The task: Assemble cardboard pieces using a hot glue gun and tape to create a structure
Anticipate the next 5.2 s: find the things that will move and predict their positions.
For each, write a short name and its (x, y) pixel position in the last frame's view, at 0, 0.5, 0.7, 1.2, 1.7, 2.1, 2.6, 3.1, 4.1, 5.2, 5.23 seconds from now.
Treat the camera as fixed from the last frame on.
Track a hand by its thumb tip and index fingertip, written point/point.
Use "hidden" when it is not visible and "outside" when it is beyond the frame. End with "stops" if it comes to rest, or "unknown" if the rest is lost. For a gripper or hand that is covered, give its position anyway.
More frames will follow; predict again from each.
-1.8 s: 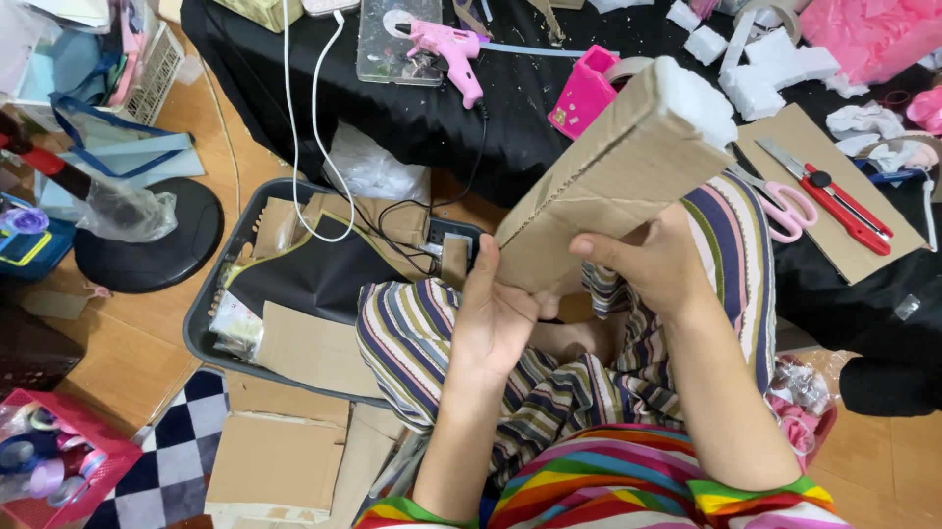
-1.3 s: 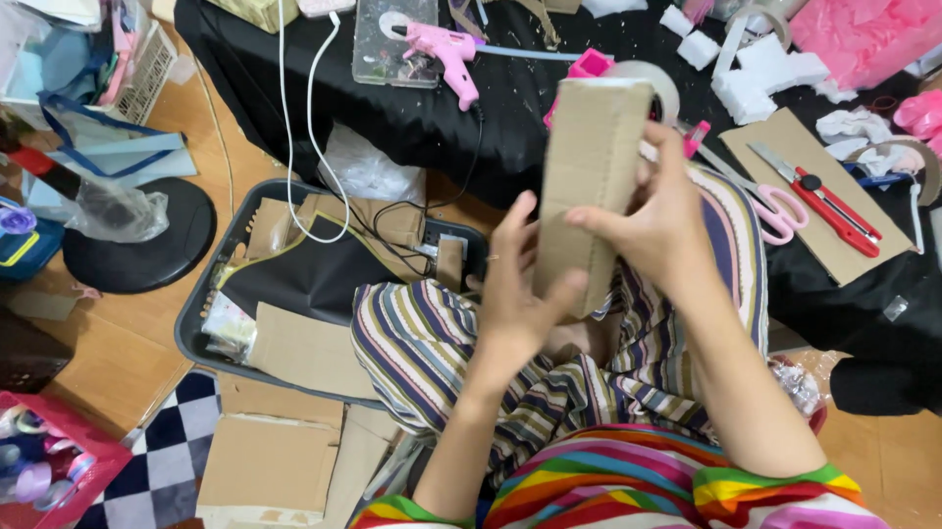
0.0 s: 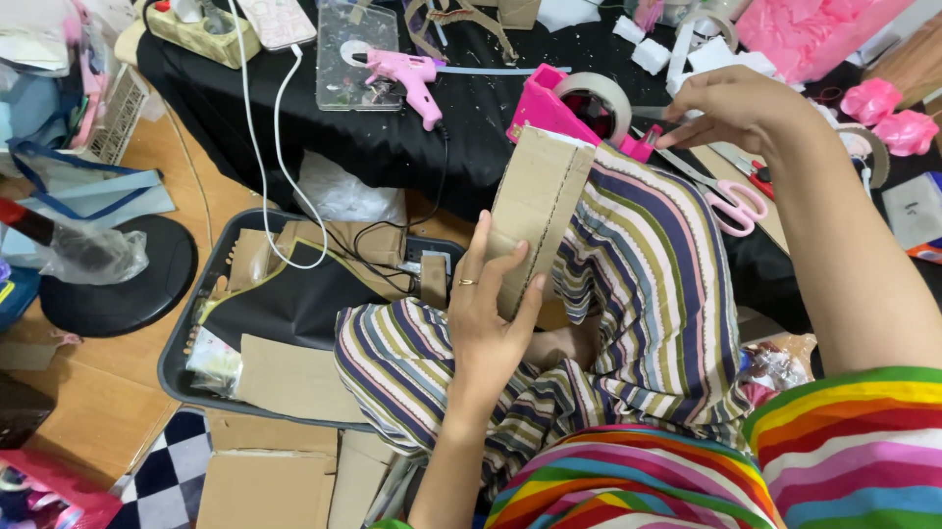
long cardboard box with white foam end: (536, 217) (535, 219) (535, 217) (542, 219) (544, 222) (531, 214) (535, 214) (502, 210) (525, 238) (511, 259) (509, 259)
strip of clear tape: (649, 113) hidden hidden hidden hidden (557, 258) (546, 262) (533, 259) (520, 265) hidden hidden
left hand: (539, 279)/(526, 254) (539, 277)/(524, 251) (537, 277)/(522, 251) (539, 282)/(523, 249) (542, 286)/(523, 246) (541, 278)/(510, 237) (542, 278)/(539, 238) (506, 271)/(491, 234) (473, 274)/(489, 230) (484, 263)/(503, 249) (483, 262)/(502, 248)
right hand: (670, 110)/(671, 113) (700, 164)/(705, 174) (675, 181)/(669, 184) (653, 160)/(661, 156) (688, 134)/(702, 133) (573, 258)/(581, 268) (557, 257)/(572, 268) (574, 271)/(571, 255) (539, 265)/(588, 217) (632, 133)/(643, 140) (635, 132)/(647, 138)

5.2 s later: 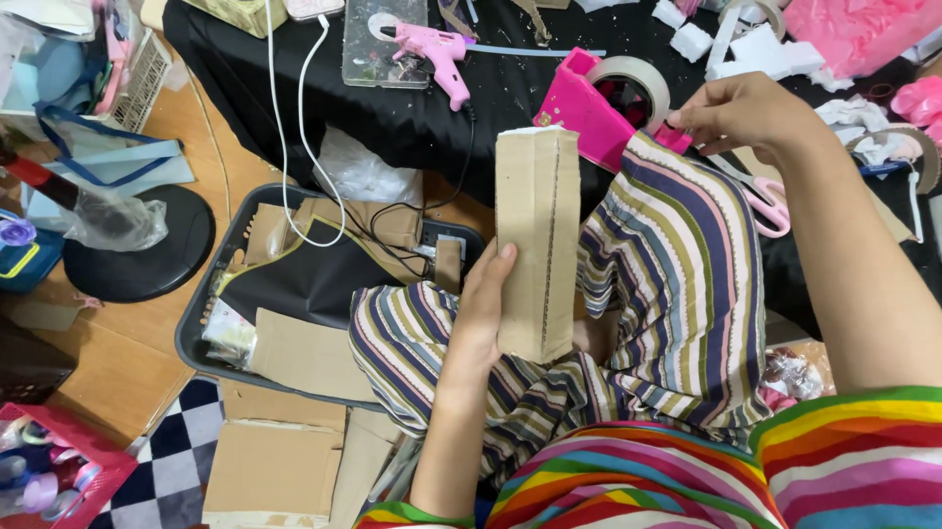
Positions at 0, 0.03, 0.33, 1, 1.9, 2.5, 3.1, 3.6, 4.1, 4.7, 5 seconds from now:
long cardboard box with white foam end: (537, 244) (535, 244) (532, 244) (524, 238) (534, 243) (537, 248) (535, 250) (514, 245) (447, 240) (473, 244) (483, 245)
strip of clear tape: hidden hidden (683, 118) (684, 127) (683, 129) (632, 183) (556, 261) (538, 259) hidden hidden hidden
left hand: (510, 246)/(529, 233) (509, 245)/(528, 233) (505, 246)/(525, 235) (498, 243)/(519, 230) (516, 247)/(514, 218) (530, 245)/(516, 218) (542, 253)/(503, 216) (527, 258)/(492, 220) (457, 262)/(423, 216) (496, 270)/(448, 209) (488, 261)/(456, 212)
right hand: (671, 118)/(682, 126) (674, 118)/(686, 125) (735, 130)/(736, 119) (701, 139)/(713, 145) (699, 145)/(707, 148) (675, 165)/(658, 165) (561, 258)/(586, 272) (587, 255)/(562, 253) (580, 272)/(561, 240) (518, 245)/(527, 243) (521, 252)/(547, 200)

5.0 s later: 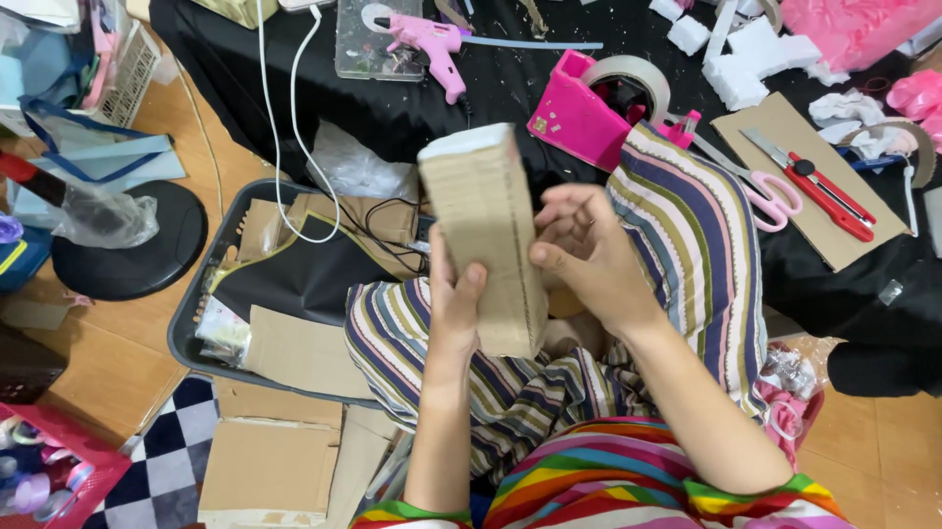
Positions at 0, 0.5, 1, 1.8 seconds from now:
long cardboard box with white foam end: (484, 240) (554, 231) (642, 177) (643, 177)
left hand: (491, 256)/(457, 206) (482, 230)/(504, 200) (518, 295)/(558, 255) (543, 273)/(562, 246)
right hand: (524, 247)/(550, 194) (551, 242)/(529, 206) (710, 179)/(612, 141) (670, 195)/(632, 150)

